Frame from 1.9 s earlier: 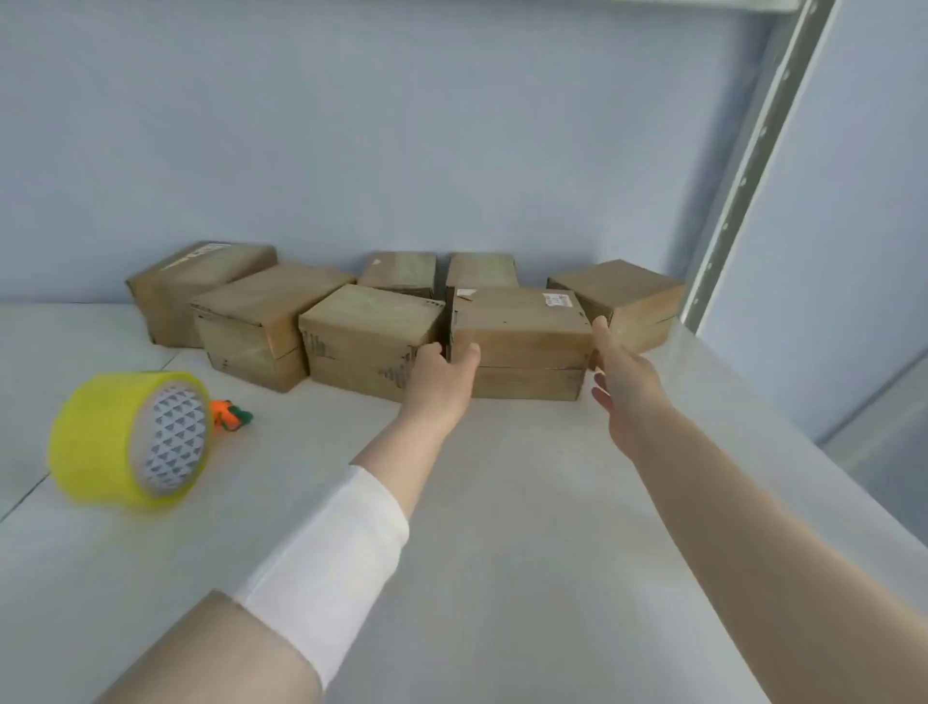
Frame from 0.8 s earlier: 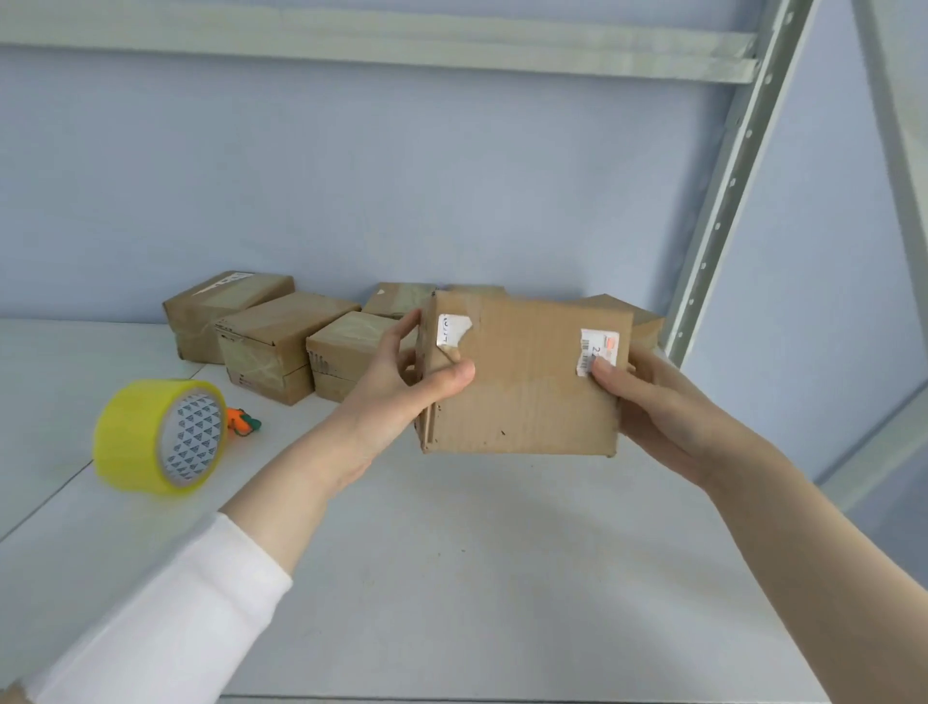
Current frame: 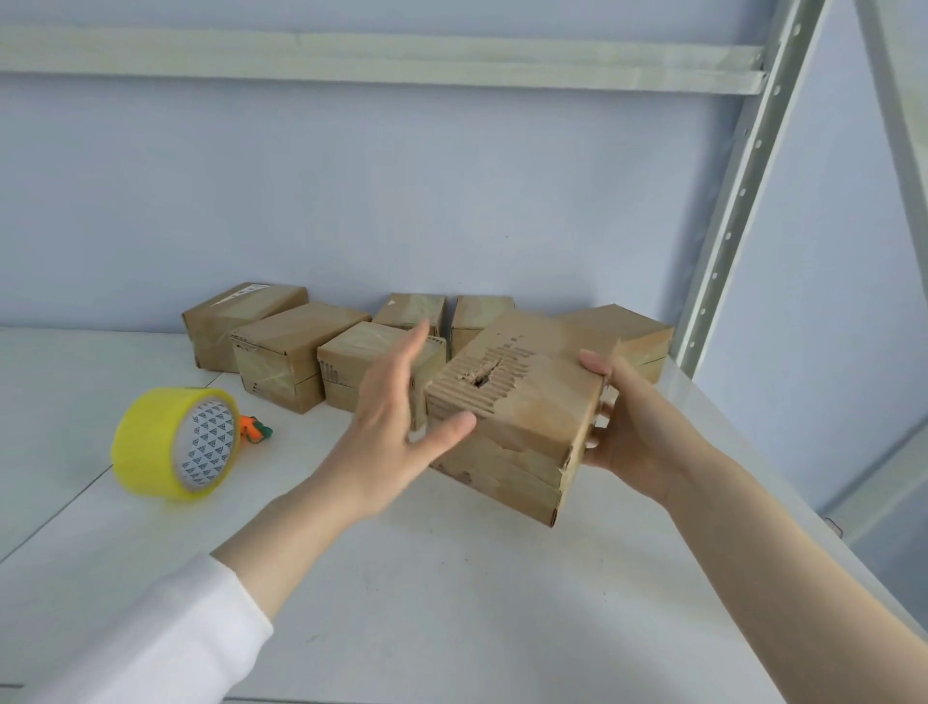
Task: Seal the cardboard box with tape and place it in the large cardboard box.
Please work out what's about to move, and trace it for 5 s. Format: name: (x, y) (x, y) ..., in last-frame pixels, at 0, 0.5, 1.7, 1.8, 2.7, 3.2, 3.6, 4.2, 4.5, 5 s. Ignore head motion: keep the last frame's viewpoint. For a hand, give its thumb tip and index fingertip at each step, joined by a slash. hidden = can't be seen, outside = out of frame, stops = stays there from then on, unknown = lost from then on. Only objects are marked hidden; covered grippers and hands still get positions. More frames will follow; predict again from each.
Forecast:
cardboard box with white labels and a hole: (519, 414) (529, 473) (369, 515) stops
yellow tape roll: (177, 443) (177, 443) (177, 443) (177, 443) (127, 509) (146, 481) (197, 444) (323, 396) (375, 426) (380, 422)
orange carrot-shaped cutter: (254, 430) (254, 430) (254, 430) (254, 430) (197, 424) (187, 379) (285, 347) (491, 289) (561, 416) (552, 493)
left hand: (478, 403)/(450, 325) (449, 433)/(471, 416) (309, 404)/(311, 382) (235, 355)/(249, 330) (94, 450)/(73, 429) (140, 396)/(100, 418) (219, 342)/(161, 361) (324, 292)/(292, 312) (375, 312)/(366, 332) (392, 317)/(377, 328)
right hand: (573, 360)/(557, 369) (592, 374)/(567, 336) (426, 449)/(479, 413) (404, 372)/(461, 336) (131, 400)/(140, 406) (115, 378)/(116, 365) (227, 302)/(209, 331) (477, 261)/(463, 263) (548, 401)/(525, 393) (538, 474)/(531, 454)

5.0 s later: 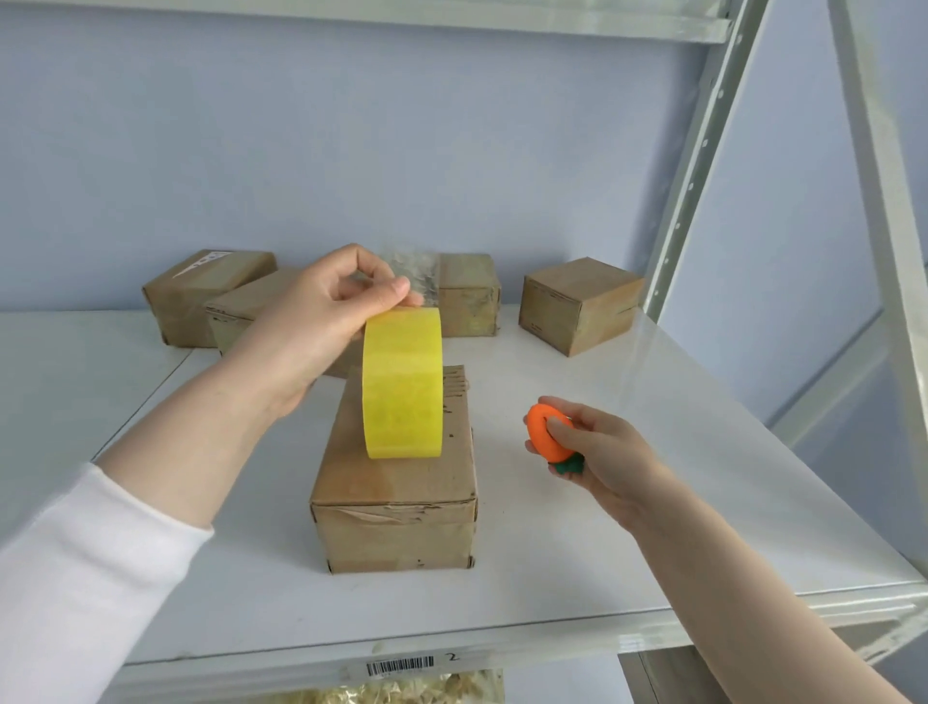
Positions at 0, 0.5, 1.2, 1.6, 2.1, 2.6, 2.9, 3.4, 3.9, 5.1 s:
yellow tape roll: (403, 383) (416, 385) (427, 371) (441, 376) (453, 377) (398, 341) (427, 281) (469, 356) (470, 381) (477, 346)
orange carrot-shaped cutter: (554, 437) (527, 453) (541, 465) stops
left hand: (409, 279)/(398, 291) (417, 286)/(407, 299) (435, 242)/(422, 262) (430, 276)/(419, 288) (435, 270)/(420, 285) (413, 250)/(427, 302) (413, 269)/(442, 349) (432, 327)/(435, 333) (432, 362)/(432, 361) (435, 349)/(418, 362)
right hand: (543, 420)/(534, 403) (514, 431)/(527, 416) (372, 406)/(394, 402) (413, 344)/(415, 384) (391, 408)/(382, 396) (396, 283)/(378, 336) (507, 210)/(423, 272) (427, 284)/(407, 333) (418, 279)/(406, 332) (451, 257)/(438, 308)

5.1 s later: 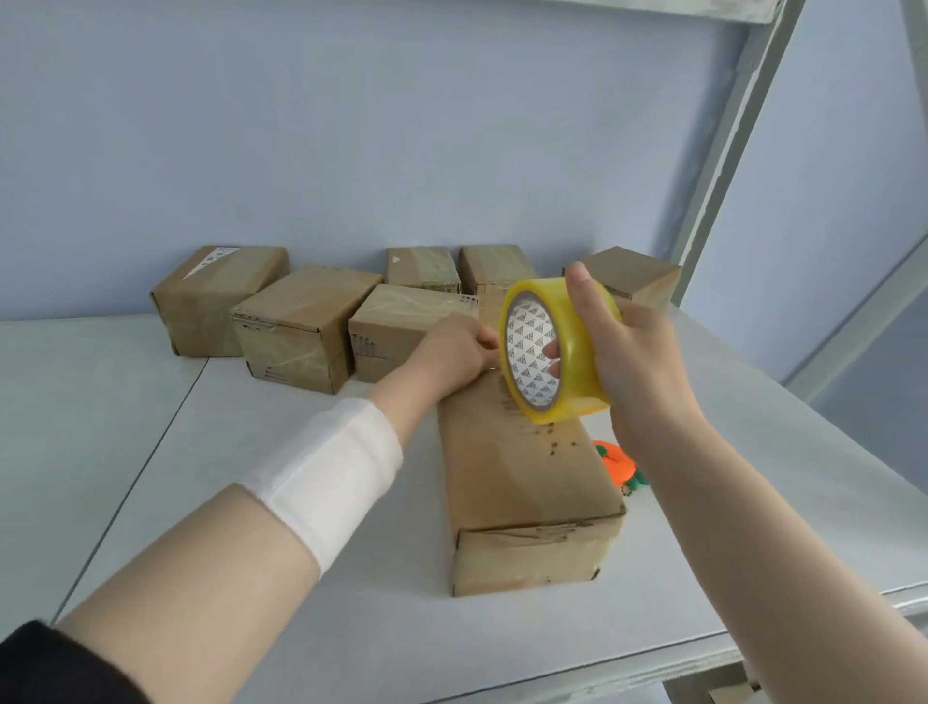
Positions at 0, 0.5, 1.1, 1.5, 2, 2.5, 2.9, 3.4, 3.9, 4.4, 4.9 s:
cardboard box with white labels and a hole: (528, 486) (543, 471) (540, 458) (539, 461) (533, 454) (540, 457) (542, 452) (545, 460) (545, 456) (575, 476) (551, 438)
yellow tape roll: (558, 350) (543, 351) (563, 349) (569, 355) (707, 560) (678, 562) (676, 565) (674, 567) (672, 565) (689, 572) (668, 318)
left hand: (500, 353)/(491, 369) (463, 362)/(468, 370) (486, 332)/(489, 347) (494, 351)/(498, 375) (520, 340)/(504, 346) (565, 368)/(555, 336) (585, 366)/(568, 326) (633, 427)/(627, 380) (590, 393)/(586, 355) (604, 420)/(587, 356) (540, 341)/(561, 333)
right hand: (570, 258)/(548, 315) (560, 308)/(538, 327) (600, 300)/(561, 340) (606, 336)/(566, 379) (710, 483)/(681, 546) (677, 493)/(648, 532) (675, 500)/(639, 539) (672, 505)/(641, 549) (673, 510)/(640, 550) (704, 509)/(648, 545) (687, 194)/(626, 265)

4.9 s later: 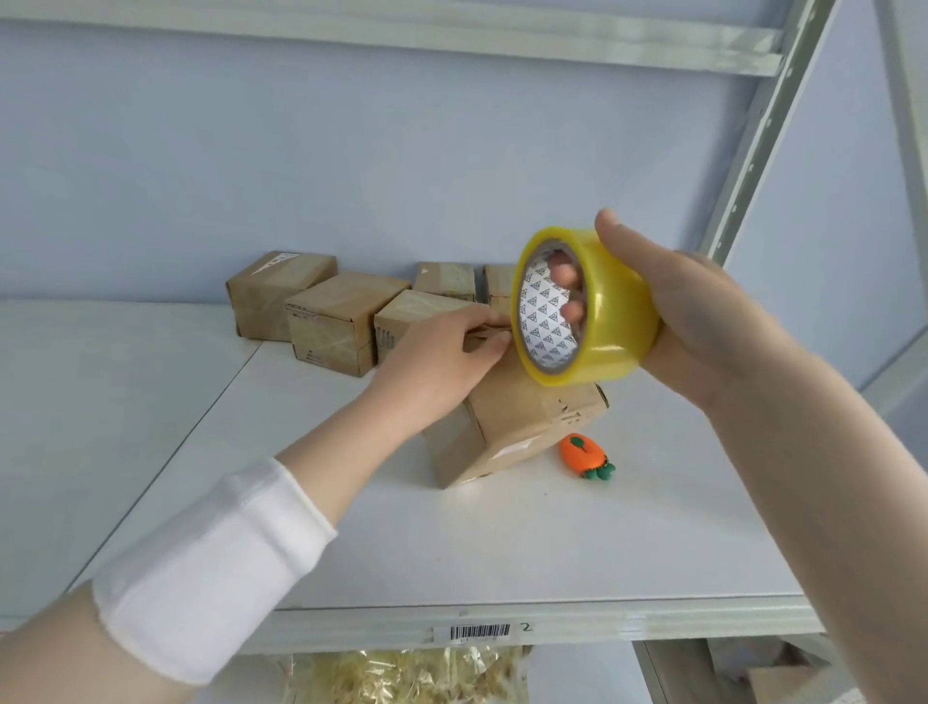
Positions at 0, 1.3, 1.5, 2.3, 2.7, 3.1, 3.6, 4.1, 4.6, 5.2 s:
cardboard box with white labels and a hole: (508, 406) (481, 393) (511, 428) (509, 456) (512, 447) (504, 446) (507, 442) (511, 439) (485, 374) (476, 372)
yellow tape roll: (583, 306) (582, 406) (592, 350) (517, 329) (545, 351) (598, 411) (597, 538) (599, 367) (525, 253) (534, 270)
left hand: (507, 329)/(527, 325) (467, 282)/(468, 271) (497, 329)/(483, 284) (477, 349)/(480, 363) (479, 347)/(481, 356) (474, 346)/(481, 358) (473, 341)/(474, 354) (517, 364)/(520, 354) (485, 279)/(479, 299) (471, 279)/(456, 289)
right hand: (591, 215)/(554, 265) (628, 385)/(567, 422) (658, 279)/(583, 349) (516, 302)/(498, 333) (559, 328)/(532, 353) (634, 348)/(581, 383) (621, 496)/(575, 516) (606, 275)/(566, 343) (519, 239)/(500, 262) (542, 225)/(519, 272)

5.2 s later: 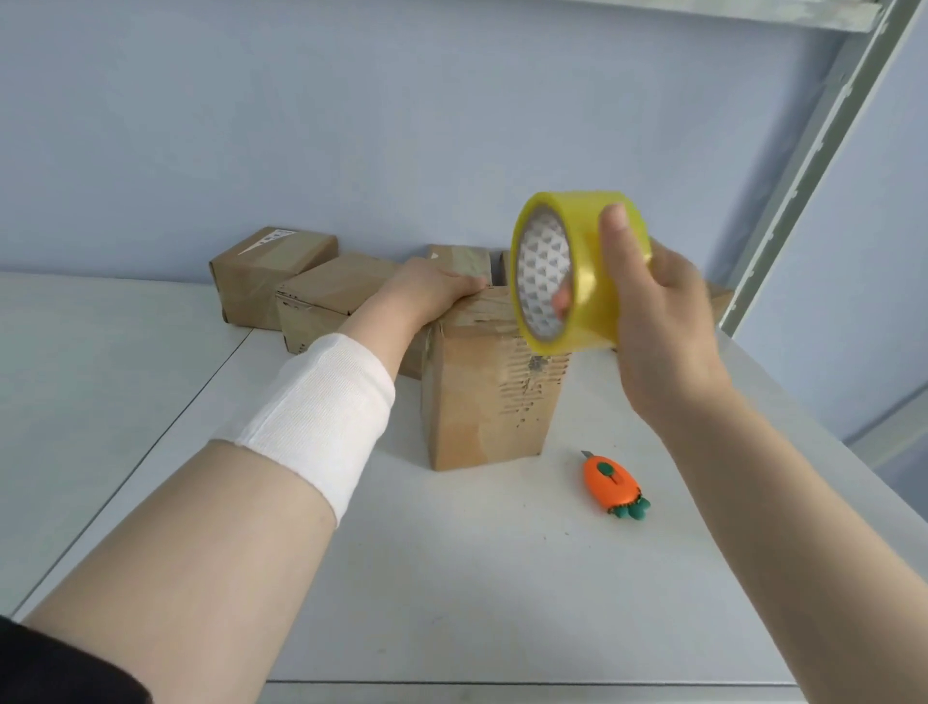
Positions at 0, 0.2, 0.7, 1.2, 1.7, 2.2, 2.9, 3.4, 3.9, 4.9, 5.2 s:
cardboard box with white labels and a hole: (490, 380) (490, 378) (489, 382) (494, 415) (492, 433) (494, 432) (483, 428) (485, 401) (475, 400) stops
yellow tape roll: (577, 271) (599, 409) (580, 421) (567, 341) (509, 313) (526, 348) (548, 537) (548, 551) (545, 542) stops
orange carrot-shaped cutter: (615, 486) (615, 486) (615, 486) (615, 486) (615, 486) (615, 486) (615, 486) (615, 486) (615, 486) (558, 423) (545, 426)
left hand: (490, 272)/(471, 282) (490, 273)/(474, 285) (529, 343)/(524, 302) (481, 303)/(479, 307) (464, 322)/(456, 342) (463, 323)/(460, 336) (561, 376)/(549, 344) (559, 409)/(559, 359) (514, 434)/(515, 464) (512, 447)/(517, 455) (513, 448)/(518, 453)
right hand: (592, 212)/(558, 272) (631, 355)/(586, 415) (596, 384)/(568, 418) (576, 229)/(541, 327) (519, 288)/(502, 314) (547, 335)/(510, 358) (560, 463)/(532, 505) (549, 485)/(518, 541) (576, 487)/(544, 528) (537, 435)/(522, 414) (524, 446)/(510, 421)

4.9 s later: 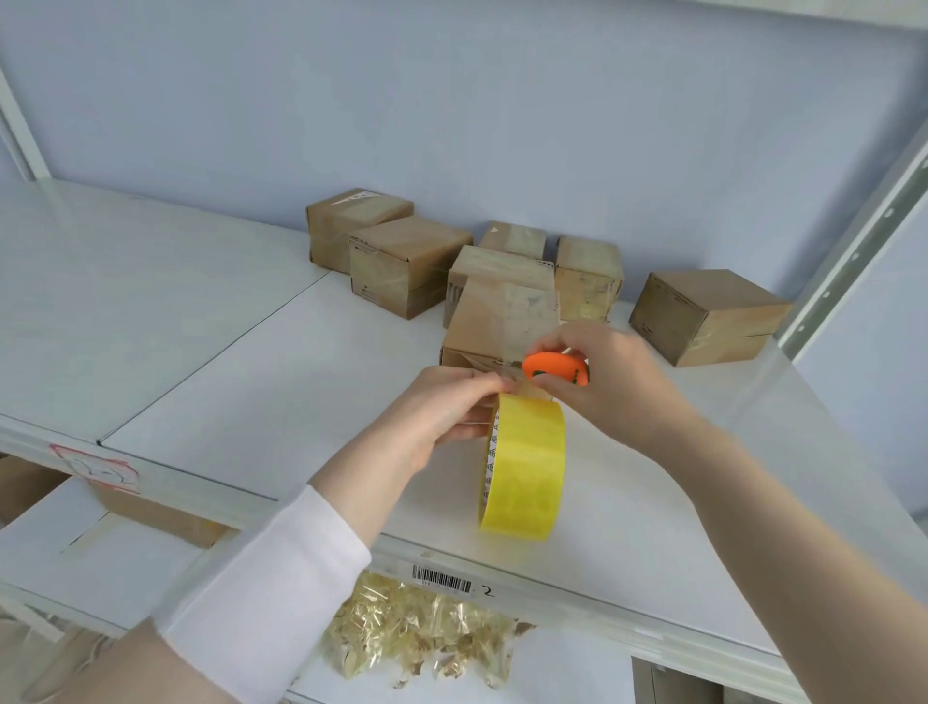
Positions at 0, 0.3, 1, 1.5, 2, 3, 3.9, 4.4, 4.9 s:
cardboard box with white labels and a hole: (502, 340) (502, 340) (502, 340) (502, 340) (502, 340) (502, 340) (483, 392) (488, 379) (483, 378)
yellow tape roll: (523, 466) (525, 464) (526, 458) (517, 472) (366, 367) (299, 342) (354, 293) stops
orange carrot-shaped cutter: (557, 369) (544, 369) (598, 356) (565, 325) (393, 269) (323, 276) (411, 301) (411, 301) hidden
left hand: (513, 382)/(514, 388) (514, 384)/(518, 390) (505, 381)/(507, 386) (512, 390)/(513, 397) (362, 285)/(357, 291) (333, 282)/(316, 254) (527, 395)/(537, 324) (471, 363)/(494, 353) (459, 326)/(445, 284)
right hand: (534, 373)/(525, 353) (522, 382)/(514, 359) (566, 372)/(561, 354) (531, 329)/(534, 311) (375, 226)/(362, 250) (325, 246)/(327, 261) (528, 357)/(516, 324) (550, 351)/(530, 345) (526, 364)/(538, 311)

